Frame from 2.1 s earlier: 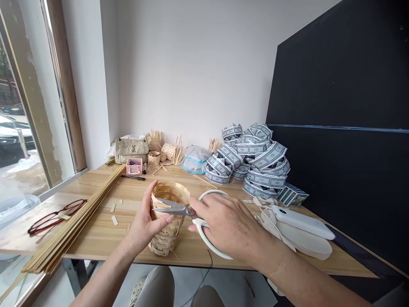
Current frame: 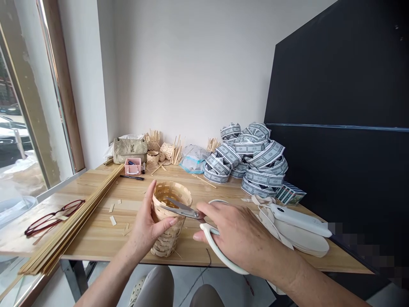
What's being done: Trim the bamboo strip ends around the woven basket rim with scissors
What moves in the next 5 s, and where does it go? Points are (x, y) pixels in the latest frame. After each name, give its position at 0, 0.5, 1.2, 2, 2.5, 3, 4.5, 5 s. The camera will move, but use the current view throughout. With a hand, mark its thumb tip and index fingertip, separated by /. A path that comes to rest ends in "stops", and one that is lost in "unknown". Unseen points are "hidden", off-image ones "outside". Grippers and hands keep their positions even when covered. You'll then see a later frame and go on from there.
left hand: (176, 215)/(155, 180) (180, 220)/(154, 181) (184, 221)/(153, 183) (177, 216)/(152, 182) (178, 215)/(155, 182) (177, 214)/(156, 180) (178, 219)/(162, 182) (180, 219)/(162, 181)
right hand: (197, 232)/(200, 220) (196, 232)/(203, 226) (195, 235)/(204, 225) (200, 239)/(208, 225) (192, 226)/(194, 203) (195, 219)/(196, 207) (191, 237)/(199, 223) (195, 236)/(202, 223)

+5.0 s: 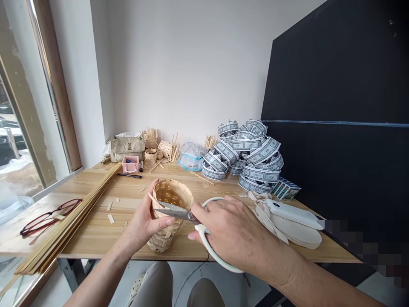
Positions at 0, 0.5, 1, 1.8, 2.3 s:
white-handled scissors: (197, 223) (198, 220) (196, 218) (196, 212) (198, 201)
left hand: (177, 216)/(160, 178) (175, 215)/(160, 178) (177, 216)/(157, 180) (176, 216)/(156, 181) (156, 217)/(156, 182)
right hand: (192, 232)/(199, 219) (193, 224)/(200, 216) (188, 227)/(195, 217) (190, 213)/(196, 206) (187, 188)/(184, 199)

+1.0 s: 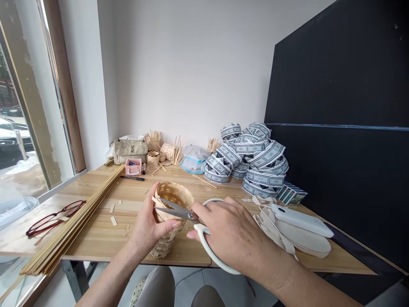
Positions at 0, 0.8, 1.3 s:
white-handled scissors: (198, 223) (199, 216) (201, 205)
left hand: (179, 219)/(159, 183) (178, 220)/(158, 184) (158, 221)/(158, 185)
right hand: (191, 231)/(198, 221) (192, 217)/(198, 210) (189, 192)/(187, 202)

